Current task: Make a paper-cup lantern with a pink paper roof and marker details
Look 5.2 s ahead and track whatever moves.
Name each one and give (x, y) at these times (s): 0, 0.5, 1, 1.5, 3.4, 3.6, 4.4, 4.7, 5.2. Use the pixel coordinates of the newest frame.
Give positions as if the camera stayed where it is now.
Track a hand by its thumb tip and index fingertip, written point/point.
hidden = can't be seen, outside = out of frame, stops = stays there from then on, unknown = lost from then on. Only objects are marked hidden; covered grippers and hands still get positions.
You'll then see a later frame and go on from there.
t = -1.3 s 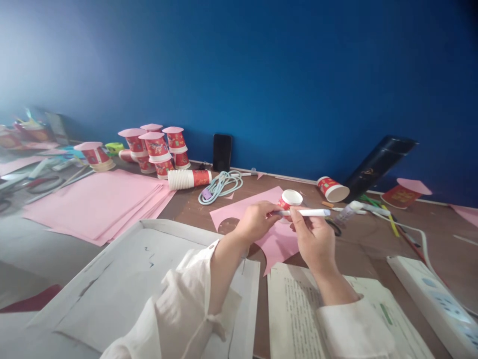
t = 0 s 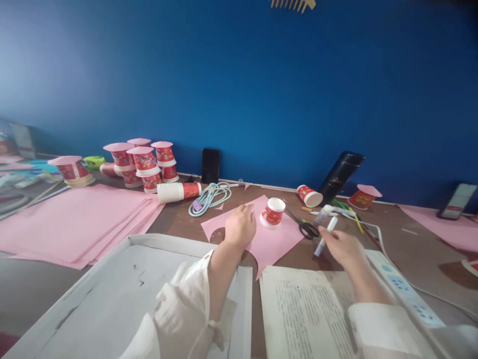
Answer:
left hand: (251, 213)/(254, 206) (250, 216)/(252, 211) (251, 216)/(252, 212) (251, 217)/(252, 213) (250, 217)/(252, 212) (252, 214)/(256, 215) (262, 208)/(260, 215) (269, 212)/(267, 213) (269, 214)/(266, 211)
right hand: (319, 226)/(325, 243) (293, 215)/(304, 205) (259, 212)/(290, 194) (263, 212)/(287, 196) (272, 213)/(287, 197) unknown

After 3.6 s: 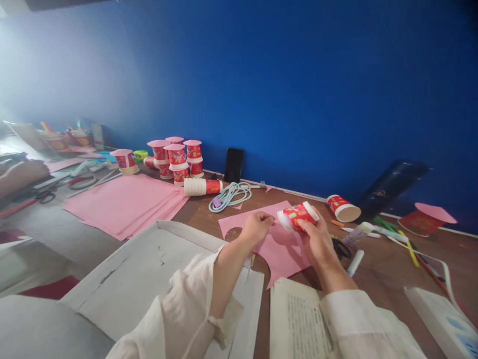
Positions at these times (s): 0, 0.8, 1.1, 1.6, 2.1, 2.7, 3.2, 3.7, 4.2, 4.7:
red patterned paper cup: (297, 218) (296, 218) (293, 218) (288, 221) (273, 211) (273, 210) (272, 209) (270, 209) (263, 204) (233, 185)
left hand: (270, 219)/(275, 220) (281, 214)/(279, 221) (289, 219)/(288, 219) (289, 222)/(286, 218) (273, 210)/(272, 207) (274, 209)/(273, 207) (273, 209)/(272, 206) (270, 208)/(269, 206) (260, 201)/(258, 199) (225, 186)/(229, 183)

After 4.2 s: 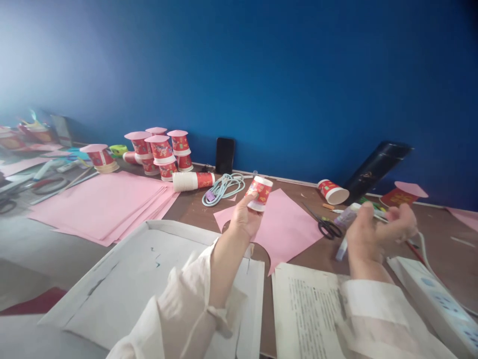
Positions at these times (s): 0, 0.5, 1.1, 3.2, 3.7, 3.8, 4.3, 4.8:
red patterned paper cup: (258, 193) (226, 177) (223, 173) (323, 201) (316, 204) stops
pink paper sheet with round cutouts: (274, 224) (274, 224) (274, 224) (276, 216) (268, 211) stops
left hand: (255, 191)/(253, 189) (217, 178)/(221, 174) (216, 184)/(219, 177) (278, 229)/(280, 224) (302, 259)/(292, 236) (328, 279)/(325, 266) (291, 261)/(304, 264) (291, 253)/(298, 254)
right hand: (363, 206)/(402, 204) (364, 207)/(401, 207) (304, 214)/(300, 209) (318, 204)/(318, 195) (316, 202)/(313, 201) stops

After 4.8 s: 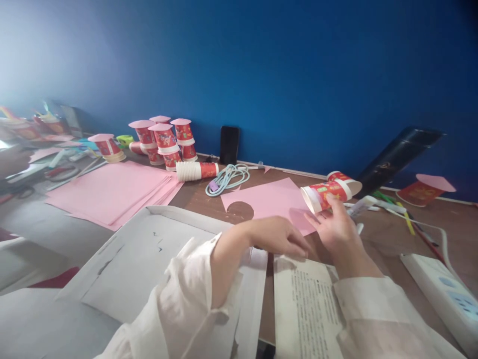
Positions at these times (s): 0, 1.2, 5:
red patterned paper cup: (325, 196) (287, 221) (289, 223)
white marker pen: (359, 228) (359, 228) (370, 215)
right hand: (326, 193)/(322, 191) (283, 232)/(285, 212) (365, 210)/(369, 212)

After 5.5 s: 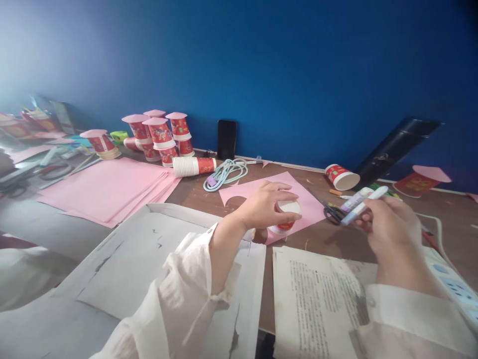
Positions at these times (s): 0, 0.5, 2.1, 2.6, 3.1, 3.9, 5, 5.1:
white marker pen: (364, 205) (360, 203) (370, 198) (368, 203) (367, 206) (355, 212) (298, 235) (293, 237)
pale blue marker cap: (349, 218) (347, 217) (327, 202) (264, 189) (233, 182) stops
left hand: (300, 218)/(299, 200) (302, 210)/(301, 193) (322, 201)/(299, 203) (234, 170)/(231, 173) (293, 203)/(296, 187) (293, 216)/(300, 205) (293, 215)/(299, 211) (293, 215)/(298, 211)

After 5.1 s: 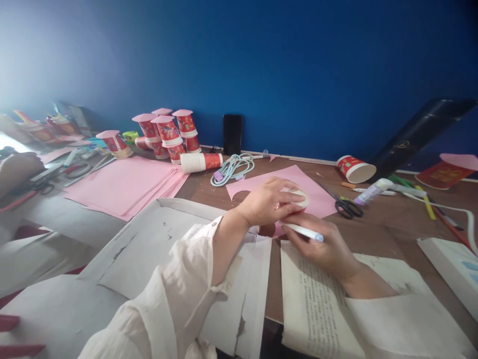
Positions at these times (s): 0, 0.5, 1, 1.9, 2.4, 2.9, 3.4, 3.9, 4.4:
white marker pen: (302, 230) (297, 229) (302, 226) (319, 220) (324, 212) (318, 199) (313, 185) (302, 180) (289, 176)
right hand: (289, 230)/(282, 224) (286, 229)/(282, 228) (288, 226)/(286, 228) (302, 221)/(302, 227) (309, 214)/(314, 229) unknown

